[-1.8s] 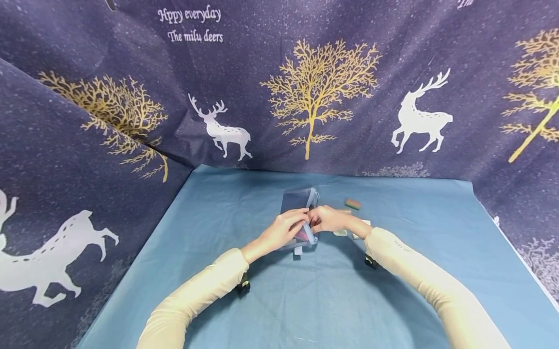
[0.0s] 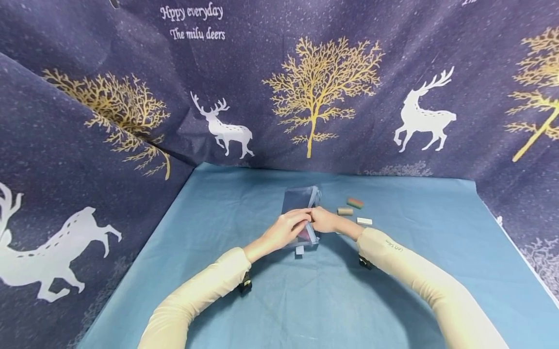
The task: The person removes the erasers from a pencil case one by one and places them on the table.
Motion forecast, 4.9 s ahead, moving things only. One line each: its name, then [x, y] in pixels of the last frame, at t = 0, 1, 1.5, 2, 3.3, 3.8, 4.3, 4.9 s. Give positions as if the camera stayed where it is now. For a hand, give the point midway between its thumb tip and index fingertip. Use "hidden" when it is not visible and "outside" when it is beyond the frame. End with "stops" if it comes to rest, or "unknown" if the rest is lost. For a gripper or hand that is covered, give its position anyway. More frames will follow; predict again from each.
right hand: [307, 226] [307, 223] [309, 225] [308, 226] [315, 223] [319, 224] [323, 223] [326, 223]

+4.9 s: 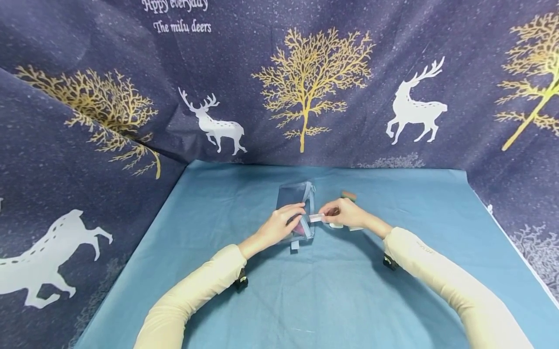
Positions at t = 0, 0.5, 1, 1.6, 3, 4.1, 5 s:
pale pink and white eraser: [316, 218] [318, 219] [323, 222] [328, 219] [335, 237] stops
right hand: [320, 218] [322, 219] [327, 222] [333, 221] [339, 238] [321, 222] [308, 219]

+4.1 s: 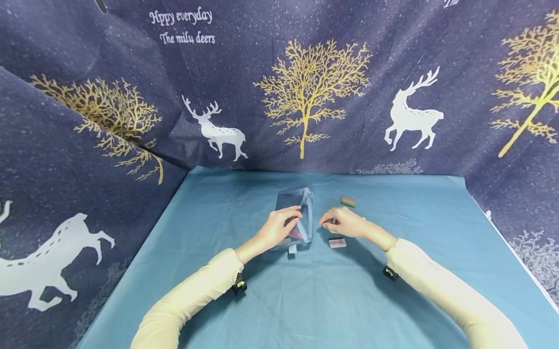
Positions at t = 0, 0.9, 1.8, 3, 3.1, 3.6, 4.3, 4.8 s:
left hand: [300, 219] [302, 218] [288, 207] [290, 201] stops
right hand: [320, 226] [308, 223] [308, 224] [300, 230] stops

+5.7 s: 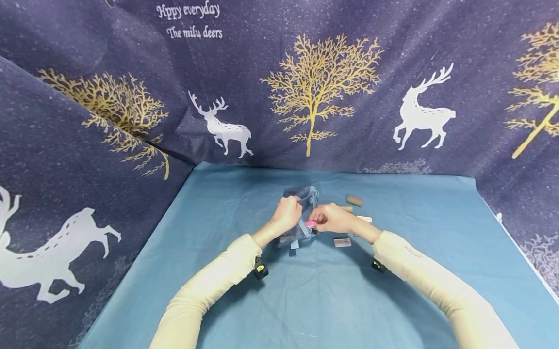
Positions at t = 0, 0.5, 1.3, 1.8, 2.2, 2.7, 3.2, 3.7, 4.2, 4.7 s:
bright pink eraser: [312, 224] [312, 223] [316, 219] [319, 216] [323, 215] [328, 213] [334, 212] [337, 208] [342, 207] [348, 205]
right hand: [312, 225] [315, 224] [318, 220] [322, 219] [325, 217] [329, 214] [336, 213] [339, 211] [344, 209] [350, 208]

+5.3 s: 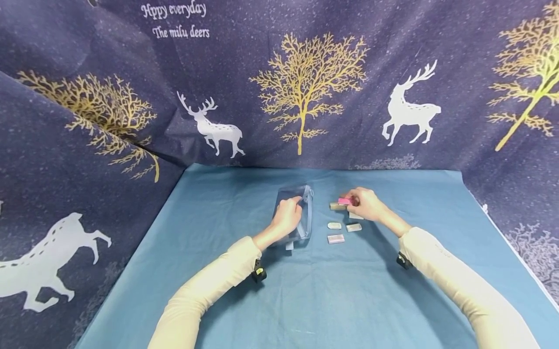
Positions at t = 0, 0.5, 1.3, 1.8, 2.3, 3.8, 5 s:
bright pink eraser: [344, 202] [348, 200] [351, 200] [354, 205] [354, 206] hidden hidden
right hand: [347, 204] [351, 202] [354, 202] [357, 206] [357, 206] [346, 198] [324, 204]

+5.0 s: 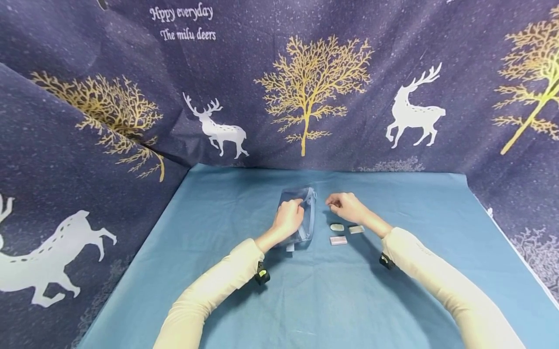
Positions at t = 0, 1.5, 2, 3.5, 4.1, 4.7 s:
left hand: [301, 203] [300, 201] [297, 200] [296, 199] [296, 204] [291, 210]
right hand: [327, 206] [302, 219] [302, 227] stops

